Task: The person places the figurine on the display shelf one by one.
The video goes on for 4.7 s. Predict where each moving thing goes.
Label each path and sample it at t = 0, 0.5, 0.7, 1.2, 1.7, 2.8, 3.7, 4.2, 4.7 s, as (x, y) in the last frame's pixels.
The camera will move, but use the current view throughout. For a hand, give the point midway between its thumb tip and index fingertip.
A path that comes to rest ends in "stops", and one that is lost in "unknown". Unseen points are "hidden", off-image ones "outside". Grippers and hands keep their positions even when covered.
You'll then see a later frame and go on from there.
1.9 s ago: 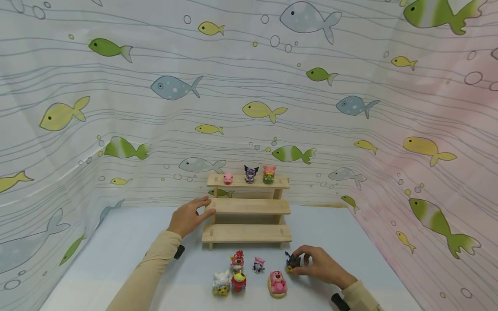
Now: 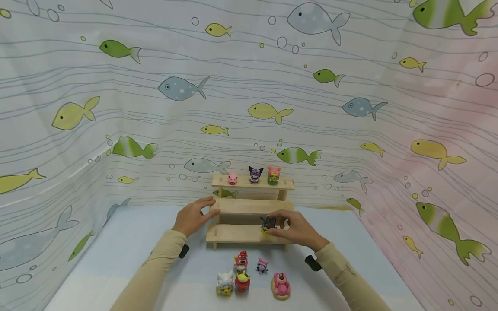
yellow figurine with dark gray hood: (268, 225) (252, 216) (247, 211) (239, 202) (236, 202) stops
right hand: (263, 227) (248, 217) (242, 211) (234, 200) (230, 198) (226, 199) (238, 198) (248, 209) (260, 224)

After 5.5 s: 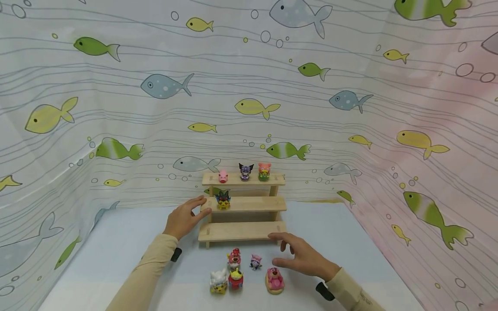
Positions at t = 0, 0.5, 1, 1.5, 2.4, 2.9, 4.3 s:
pink bear figurine on tan base: (275, 280) (275, 280) (275, 280) (274, 280) (273, 280) (274, 278) (272, 251)
right hand: (266, 250) (270, 265) (270, 278) (270, 280) (269, 281) (268, 280) (266, 253)

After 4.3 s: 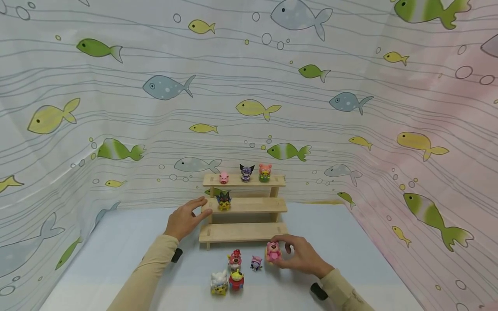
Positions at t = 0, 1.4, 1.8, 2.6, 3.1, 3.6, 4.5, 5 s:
pink bear figurine on tan base: (273, 251) (253, 220) (251, 211) (246, 201) stops
right hand: (267, 254) (246, 222) (244, 213) (238, 201) (239, 202) (238, 202) (246, 207) (250, 233)

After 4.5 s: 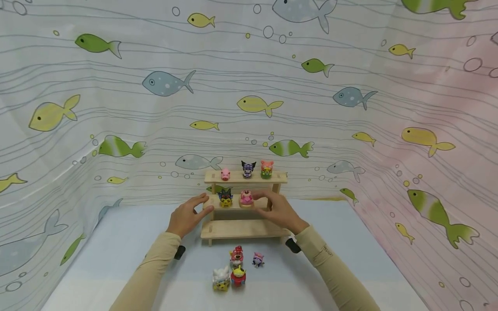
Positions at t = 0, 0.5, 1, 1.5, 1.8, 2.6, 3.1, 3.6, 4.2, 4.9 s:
small pink and purple figurine: (258, 258) (258, 258) (258, 258) (258, 258) (258, 258) (258, 257) (259, 250) (263, 233) (268, 210) (268, 198)
right hand: (248, 204) (251, 230) (255, 249) (254, 258) (251, 260) (251, 260) (252, 254) (257, 234) (262, 209) (261, 195)

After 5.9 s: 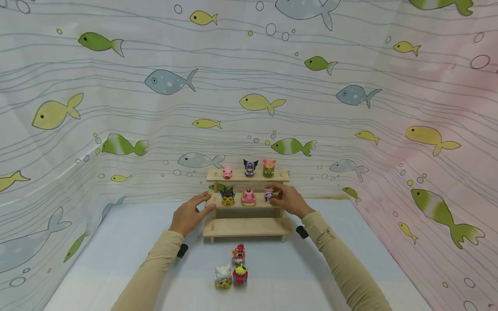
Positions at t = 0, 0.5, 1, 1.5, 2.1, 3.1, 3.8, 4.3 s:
left hand: (208, 202) (208, 203) (208, 202) (207, 203) (201, 226) (206, 232) stops
right hand: (263, 195) (263, 196) (268, 193) (261, 209) (249, 232) (232, 252) stops

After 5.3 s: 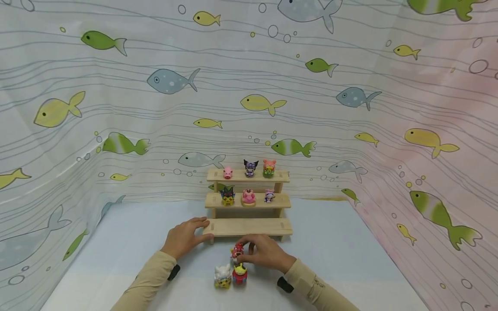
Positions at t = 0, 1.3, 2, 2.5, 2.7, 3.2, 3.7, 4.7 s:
pink bear figurine with red hat: (237, 251) (229, 223) stops
right hand: (231, 255) (223, 222) (223, 219) (223, 220) (223, 220) (226, 218) (238, 221) (237, 270)

